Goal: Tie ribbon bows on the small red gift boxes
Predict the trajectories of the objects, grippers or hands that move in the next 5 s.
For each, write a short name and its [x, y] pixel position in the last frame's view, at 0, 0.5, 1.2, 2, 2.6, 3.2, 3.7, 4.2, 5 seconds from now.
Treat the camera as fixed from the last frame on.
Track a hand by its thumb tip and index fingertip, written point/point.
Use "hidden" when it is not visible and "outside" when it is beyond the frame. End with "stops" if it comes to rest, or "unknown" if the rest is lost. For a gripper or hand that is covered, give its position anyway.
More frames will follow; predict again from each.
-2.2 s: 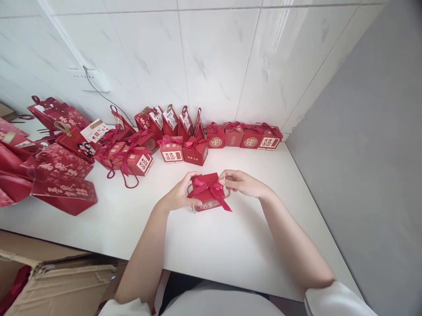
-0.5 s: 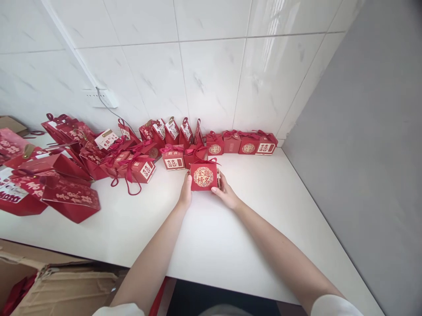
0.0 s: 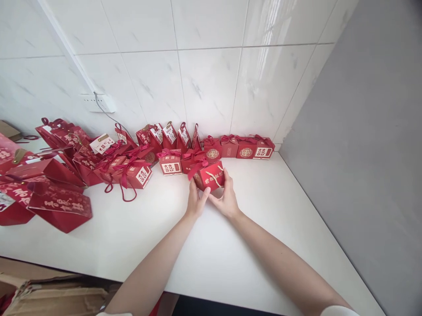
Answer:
red gift box with bow and gold rope handles: [210, 176] [208, 181] [187, 173] [207, 182] [216, 179] [210, 194] [208, 216] [204, 214] [191, 210]
red floral gift bag with gold characters: hidden hidden hidden hidden [96, 218] [96, 218] [101, 216] [120, 208] [127, 207]
left hand: [207, 187]/[197, 171] [195, 182]/[202, 175] [177, 181]/[201, 181] [187, 180]/[204, 181] [201, 183]/[205, 181] [160, 187]/[154, 177] [58, 239]/[87, 212] [91, 221]/[99, 205] [135, 215]/[100, 209]

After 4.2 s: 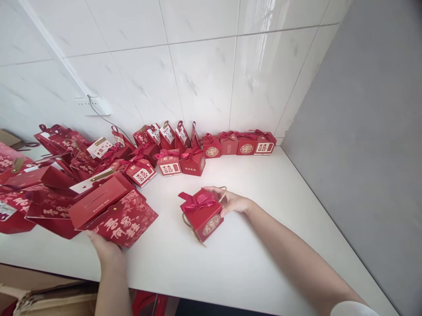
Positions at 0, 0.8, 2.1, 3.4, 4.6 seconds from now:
red gift box with bow and gold rope handles: [204, 216] [191, 212] stops
red floral gift bag with gold characters: [119, 213] [124, 210] [126, 206] [166, 155] [184, 150]
small red box with white label and bow: [169, 163] [166, 163] [269, 156] stops
small red box with gold lettering and bow: [193, 162] [188, 166] [292, 160] stops
small red box with white label and cord handles: [141, 172] [141, 172] [141, 172] [246, 164] [249, 164]
red cartoon couple bag with white flap: [96, 183] [96, 183] [96, 183] [96, 183] [140, 171]
left hand: [88, 229]/[98, 211] [134, 220]/[99, 216] [133, 214]/[100, 212] [176, 167]/[154, 164] [150, 181]/[134, 179]
right hand: [220, 219]/[202, 190] [162, 163]/[167, 144] [181, 168]/[172, 157] [248, 168]/[243, 155] [212, 219]/[210, 195]

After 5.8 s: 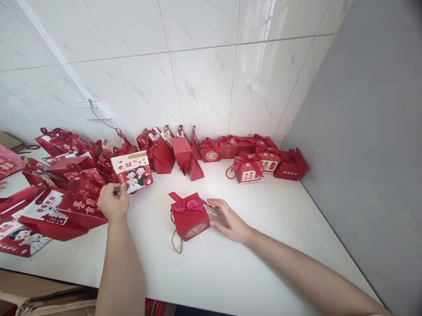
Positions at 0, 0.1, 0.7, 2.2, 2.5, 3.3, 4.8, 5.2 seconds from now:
red gift box with bow and gold rope handles: [191, 218] [191, 218] [191, 218] [215, 219] [215, 201] [201, 195] [204, 264] [205, 266]
plain red triangular gift bag: hidden hidden hidden hidden hidden hidden [102, 254] [107, 246]
right hand: [213, 223]/[208, 202] [213, 224]/[209, 203] [213, 223]/[208, 203] [229, 195]/[227, 197] [237, 190]/[236, 192] [233, 203]/[229, 186] [229, 302]/[205, 232] [205, 217]/[195, 193]

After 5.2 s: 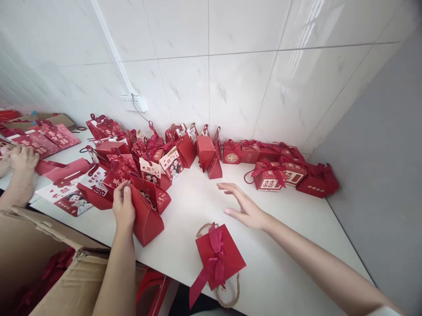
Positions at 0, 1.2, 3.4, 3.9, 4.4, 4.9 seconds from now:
plain red triangular gift bag: [146, 216] [198, 158] [198, 158] [198, 158] [198, 158] [194, 163]
red gift bag with wedding couple picture: [152, 195] [152, 195] hidden [211, 184] [229, 184] [249, 179]
red gift bag with cream flap: [153, 173] [154, 171] [233, 156] stops
left hand: [127, 188]/[127, 181] [118, 200]/[123, 186] unknown
right hand: [227, 211]/[218, 187] [159, 165]/[155, 157] [259, 160]/[258, 157] [252, 165]/[250, 155] [235, 174]/[235, 167] [259, 167]/[263, 177]

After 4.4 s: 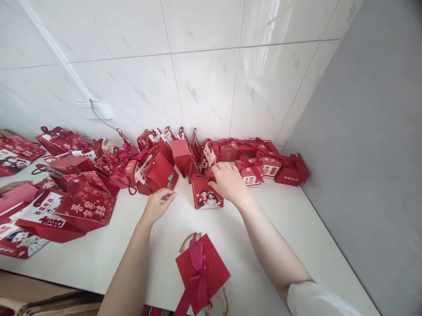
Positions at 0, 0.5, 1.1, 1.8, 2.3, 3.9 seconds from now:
red gift box with bow and gold rope handles: [202, 272] [202, 272] [202, 272] [217, 237] [214, 198] [202, 233]
red gift bag with wedding couple picture: [207, 193] [226, 185] [224, 171] stops
left hand: [175, 195]/[174, 195] [176, 197]/[171, 199] [178, 197]/[176, 198] [203, 253]/[214, 204] [211, 212]/[201, 185] [216, 235]/[185, 206]
right hand: [212, 181]/[212, 173] [235, 171]/[240, 180] [226, 157]/[225, 163] [241, 176]/[239, 171] [216, 180]/[212, 171] [225, 213]/[215, 196]

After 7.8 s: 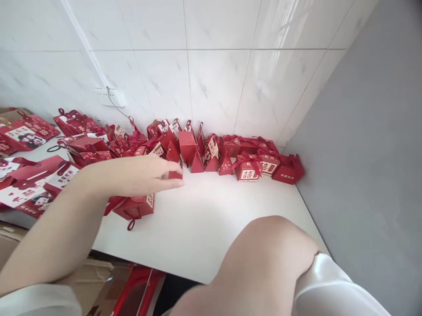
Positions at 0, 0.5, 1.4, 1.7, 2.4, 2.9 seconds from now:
small red ribboned box with double-happiness label: [135, 203] [135, 202] [193, 208] stops
left hand: [181, 178]/[177, 173] [133, 181]/[122, 187] [176, 197]/[176, 189] [182, 200]/[182, 196] [183, 201]/[178, 212] [180, 203]/[176, 215]

